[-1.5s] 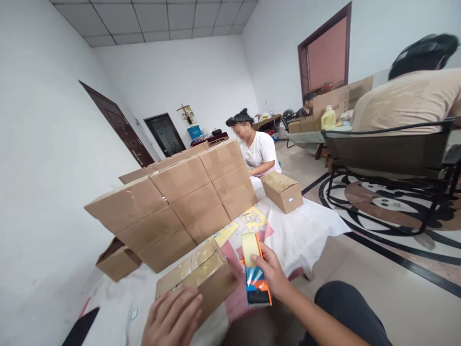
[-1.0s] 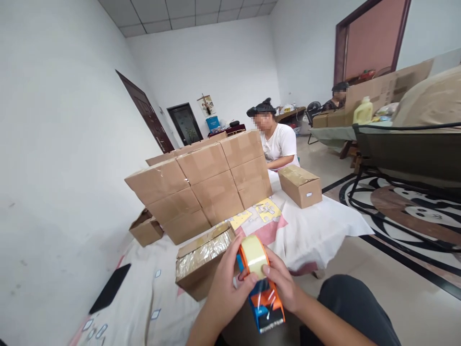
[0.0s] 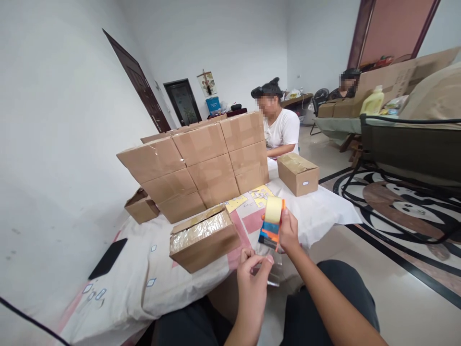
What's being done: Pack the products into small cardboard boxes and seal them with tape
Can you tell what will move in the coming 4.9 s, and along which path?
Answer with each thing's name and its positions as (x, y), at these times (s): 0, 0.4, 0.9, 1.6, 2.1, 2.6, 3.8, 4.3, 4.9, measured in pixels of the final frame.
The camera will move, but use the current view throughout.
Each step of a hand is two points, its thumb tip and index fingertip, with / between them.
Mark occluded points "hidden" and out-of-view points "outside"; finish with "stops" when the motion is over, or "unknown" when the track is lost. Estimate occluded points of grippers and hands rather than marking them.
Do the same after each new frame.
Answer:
orange and blue tape dispenser: (272, 224) (268, 234) (272, 230) (264, 241) (262, 245) (270, 243) (266, 213) stops
strip of clear tape: (272, 269) (260, 266) (265, 278) (260, 273) (258, 276) (244, 271) (226, 261) (228, 255) (223, 216)
left hand: (269, 253)/(271, 269) (260, 255)/(259, 272) (261, 261)/(260, 280) (258, 263)/(254, 279) unknown
right hand: (282, 210)/(271, 217) (281, 213)/(271, 216) (283, 219)/(274, 221) (277, 219)/(271, 221) (268, 220)/(261, 227) (275, 221)/(271, 226) (230, 262)/(227, 251) (234, 246)/(231, 240) (229, 219)/(234, 209)

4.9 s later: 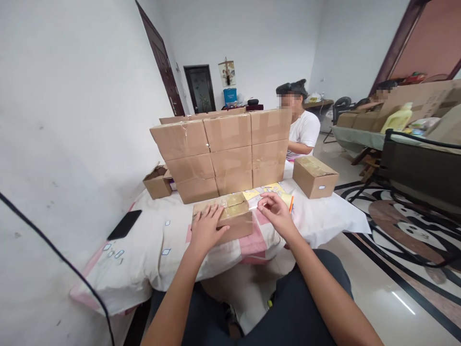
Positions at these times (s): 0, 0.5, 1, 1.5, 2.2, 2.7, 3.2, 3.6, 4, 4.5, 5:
strip of clear tape: (252, 203) (226, 201) (225, 205) (225, 205) (225, 205) (225, 205) (225, 205) (225, 205) (225, 205) hidden hidden
small white label sticker: hidden hidden hidden hidden hidden hidden (273, 190) (280, 182) (271, 191) (252, 214) (252, 214)
left hand: (226, 225)/(224, 208) (226, 226)/(223, 204) (226, 225)/(229, 211) (225, 224)/(233, 212) (226, 222)/(234, 212) (226, 223)/(234, 212) stops
right hand: (259, 206)/(261, 199) (229, 201)/(228, 193) (231, 204)/(232, 194) (281, 183)/(279, 183) (282, 193)/(279, 190) (277, 194)/(275, 194) (277, 192)/(275, 193) (279, 184)/(279, 184) (270, 193)/(270, 194) (255, 214)/(252, 215) (252, 217)/(249, 216)

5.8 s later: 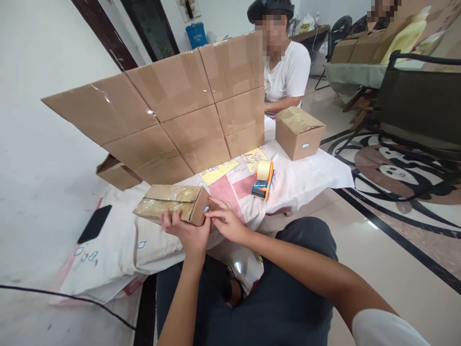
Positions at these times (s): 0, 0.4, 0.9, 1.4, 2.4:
small taped cardboard box: (173, 205) (173, 206) (175, 193) (327, 164) (305, 135)
left hand: (206, 213)/(182, 209) (206, 211)/(183, 208) (211, 211)/(187, 205) (338, 191)/(335, 168) (316, 153)/(309, 131)
right hand: (213, 218)/(203, 217) (207, 208)/(205, 195) (212, 207)/(214, 193) (345, 193)/(355, 182) (322, 153)/(329, 150)

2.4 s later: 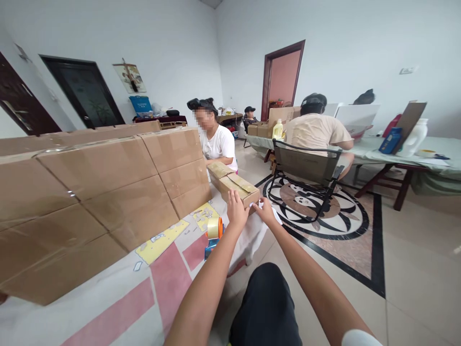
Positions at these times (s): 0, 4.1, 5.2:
small cardboard box with worn flaps: hidden (132, 324) (142, 325)
left hand: (248, 205)/(240, 189) (13, 276)/outside outside
right hand: (253, 203)/(257, 199) (163, 291)/(166, 280) (179, 297)/(176, 285)

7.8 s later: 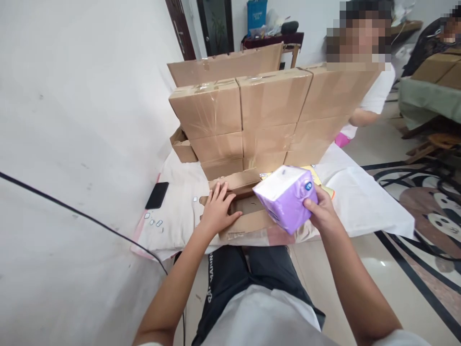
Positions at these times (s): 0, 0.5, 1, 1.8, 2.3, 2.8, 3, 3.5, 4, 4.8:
orange and blue tape dispenser: (317, 200) (317, 200) (317, 200) (317, 200) (317, 200) (317, 200) (317, 200) (317, 200) (319, 202) (308, 219)
purple tissue pack: (287, 197) (231, 195) (238, 197) (234, 205) (240, 204) (240, 204) (240, 204) (240, 204) hidden hidden
left hand: (240, 212)/(236, 197) (223, 211)/(215, 187) (219, 210)/(215, 189) (218, 211)/(216, 190) (207, 213)/(195, 199) (225, 227)/(232, 200) (206, 218)/(224, 204) (216, 215)/(213, 200) (232, 214)/(231, 201) (289, 230)/(288, 217)
right hand: (302, 200)/(296, 185) (232, 189)/(228, 186) (236, 191)/(236, 192) (235, 201)/(232, 200) (251, 177)/(249, 176) (261, 196)/(255, 187) (273, 203)/(264, 193) (267, 200)/(273, 181) (314, 200)/(329, 195) (313, 212)/(304, 213)

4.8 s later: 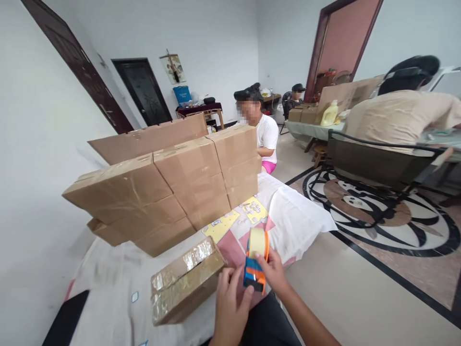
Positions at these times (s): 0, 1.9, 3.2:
orange and blue tape dispenser: (256, 259) (263, 280) (268, 316)
left hand: (243, 285)/(239, 267) (261, 293)/(260, 298) (265, 338)/(266, 334)
right hand: (256, 251)/(252, 253) (273, 270)/(259, 261) (276, 303)/(258, 297)

